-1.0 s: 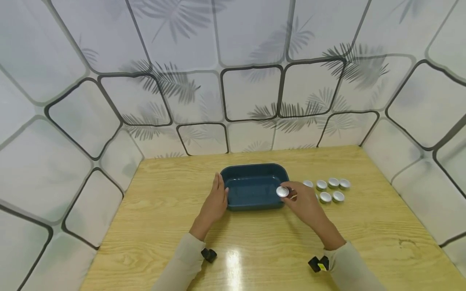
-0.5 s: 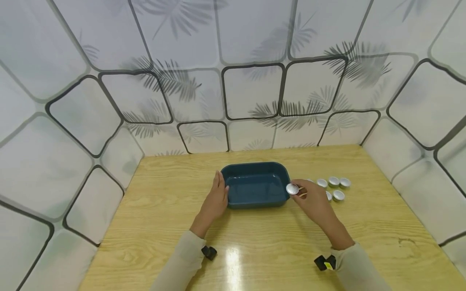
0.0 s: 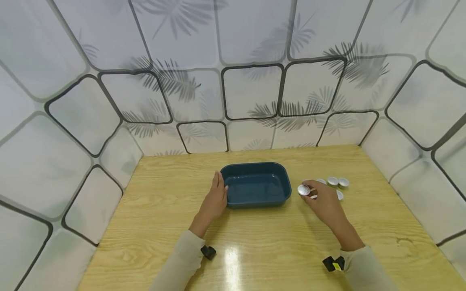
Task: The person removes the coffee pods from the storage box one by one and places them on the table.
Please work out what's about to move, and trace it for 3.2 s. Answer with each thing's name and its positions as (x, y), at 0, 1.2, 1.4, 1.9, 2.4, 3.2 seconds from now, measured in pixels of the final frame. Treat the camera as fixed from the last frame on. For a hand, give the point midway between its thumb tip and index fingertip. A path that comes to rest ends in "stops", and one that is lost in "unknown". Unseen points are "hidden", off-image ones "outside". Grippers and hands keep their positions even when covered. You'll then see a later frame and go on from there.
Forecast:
coffee pod with silver lid: (304, 190) (336, 194) (340, 195) (349, 194) stops
right hand: (301, 189) (334, 195) (338, 196) (347, 195) stops

